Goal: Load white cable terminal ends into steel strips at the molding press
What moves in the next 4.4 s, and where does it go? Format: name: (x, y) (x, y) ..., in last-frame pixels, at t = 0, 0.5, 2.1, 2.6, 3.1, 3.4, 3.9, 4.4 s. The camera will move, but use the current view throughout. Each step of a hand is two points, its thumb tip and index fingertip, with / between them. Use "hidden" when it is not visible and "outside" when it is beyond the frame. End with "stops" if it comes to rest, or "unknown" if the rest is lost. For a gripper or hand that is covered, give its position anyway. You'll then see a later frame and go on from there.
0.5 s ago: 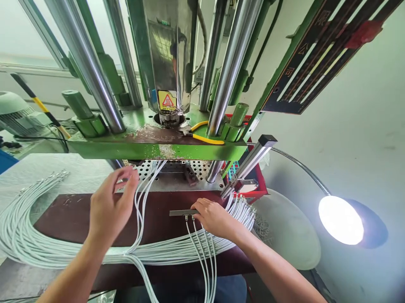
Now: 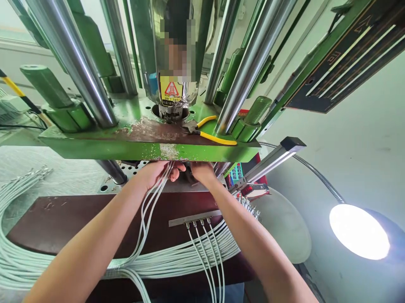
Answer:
four white cables with metal terminals: (210, 257) (210, 257) (210, 257) (210, 257) (210, 257) (210, 257) (210, 257) (212, 267)
four white cables with molded plugs: (147, 206) (161, 208) hidden hidden (117, 217) (120, 240) stops
left hand: (177, 158)/(180, 167) (180, 178)/(188, 177) unknown
right hand: (186, 169)/(186, 164) (183, 155)/(185, 153) (194, 184)/(190, 187) (190, 199)/(189, 192) (192, 197)/(190, 194) (191, 197)/(190, 194) (194, 195)/(193, 188) (215, 208)/(209, 208)

